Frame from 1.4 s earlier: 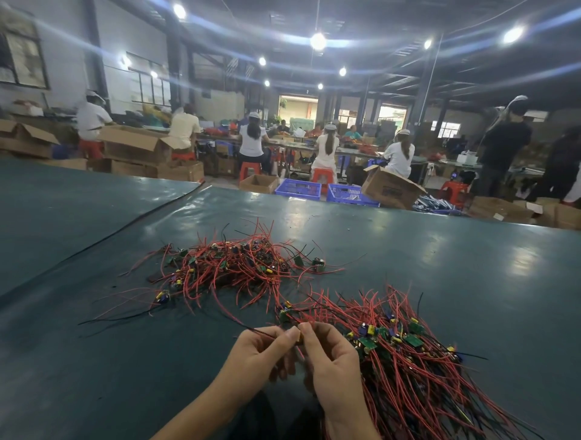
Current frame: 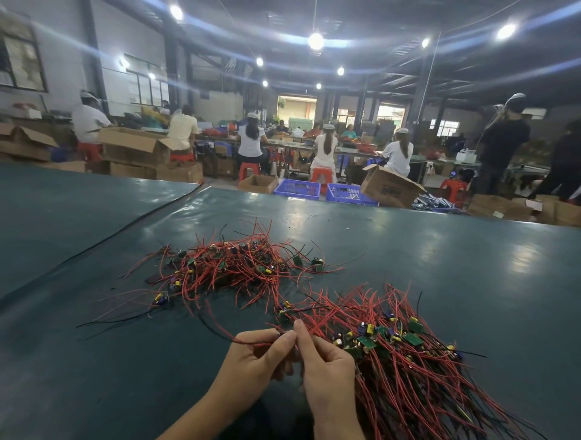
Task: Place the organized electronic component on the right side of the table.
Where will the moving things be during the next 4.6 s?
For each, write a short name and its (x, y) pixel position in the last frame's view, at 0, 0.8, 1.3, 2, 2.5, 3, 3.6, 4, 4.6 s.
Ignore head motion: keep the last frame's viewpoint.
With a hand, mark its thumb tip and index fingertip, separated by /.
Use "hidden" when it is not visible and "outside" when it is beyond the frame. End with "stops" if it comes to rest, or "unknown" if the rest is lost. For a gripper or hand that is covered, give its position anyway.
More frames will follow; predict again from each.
small circuit board with red and black wires: (292, 343) (256, 307) (287, 357) (283, 340) (278, 335) (295, 358) (293, 365) (295, 373) hidden
left hand: (295, 335)/(296, 361) (255, 297)/(269, 316) (292, 336)/(289, 372) (293, 324)/(289, 359) (288, 329)/(286, 367) (311, 353)/(302, 385) (292, 361)/(286, 358) (291, 379)/(295, 367) (272, 408)/(279, 386)
right hand: (292, 321)/(282, 334) (354, 307)/(313, 314) (286, 331)/(270, 340) (304, 320)/(291, 328) (318, 315)/(312, 346) (356, 318)/(341, 319) (292, 332)/(296, 322) (283, 345)/(282, 334) (272, 372)/(280, 365)

